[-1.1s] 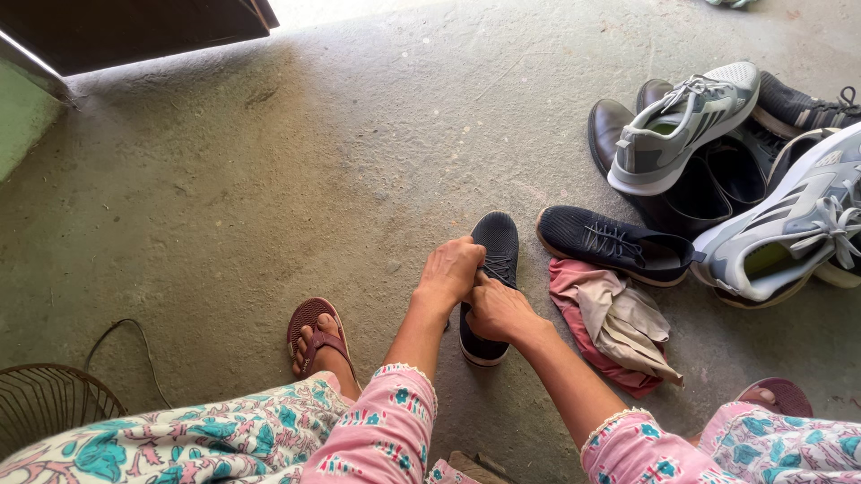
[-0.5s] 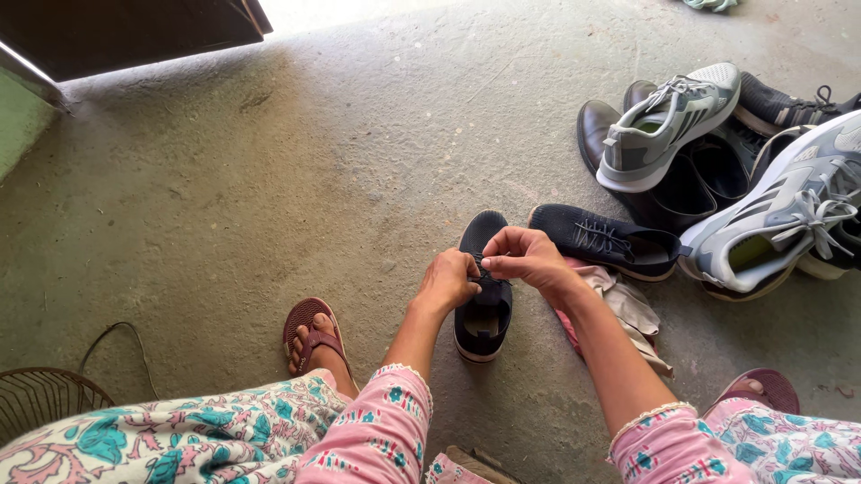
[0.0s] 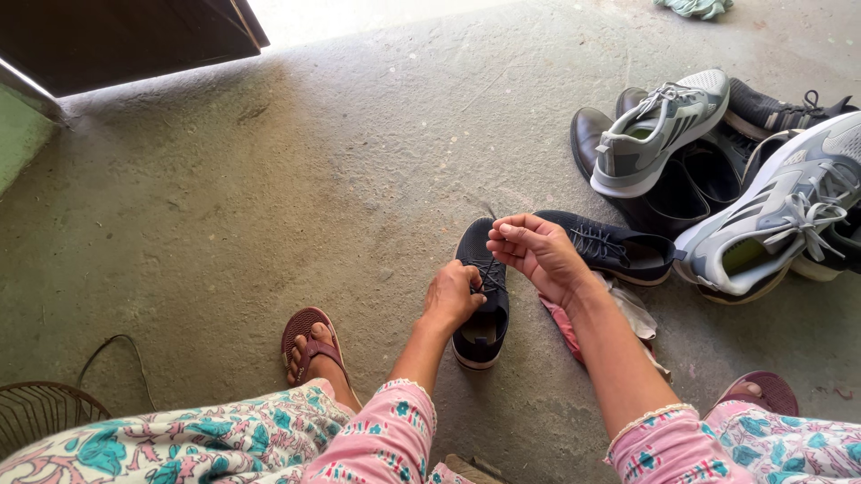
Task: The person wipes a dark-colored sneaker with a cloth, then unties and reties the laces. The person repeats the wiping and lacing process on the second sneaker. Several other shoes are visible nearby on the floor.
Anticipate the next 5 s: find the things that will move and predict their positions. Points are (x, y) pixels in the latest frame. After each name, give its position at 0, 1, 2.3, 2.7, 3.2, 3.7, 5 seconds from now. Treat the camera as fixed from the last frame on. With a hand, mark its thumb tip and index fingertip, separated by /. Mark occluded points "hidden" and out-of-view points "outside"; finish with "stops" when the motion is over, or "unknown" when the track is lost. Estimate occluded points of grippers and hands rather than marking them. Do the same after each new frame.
dark sneaker shoelace: (490, 258) (493, 269) (477, 276) (483, 273) (489, 276) stops
left hand: (482, 300)/(476, 288) (487, 279)/(486, 274) (445, 284)/(454, 269) (469, 286)/(474, 282) (487, 289)/(479, 280) (486, 290)/(481, 286) (488, 281)/(476, 281)
right hand: (506, 228)/(500, 225) (500, 269)/(499, 263) (497, 278)/(496, 273) (499, 278)/(498, 273) (503, 277)/(505, 272) (498, 285)/(499, 281) (497, 285)/(500, 286)

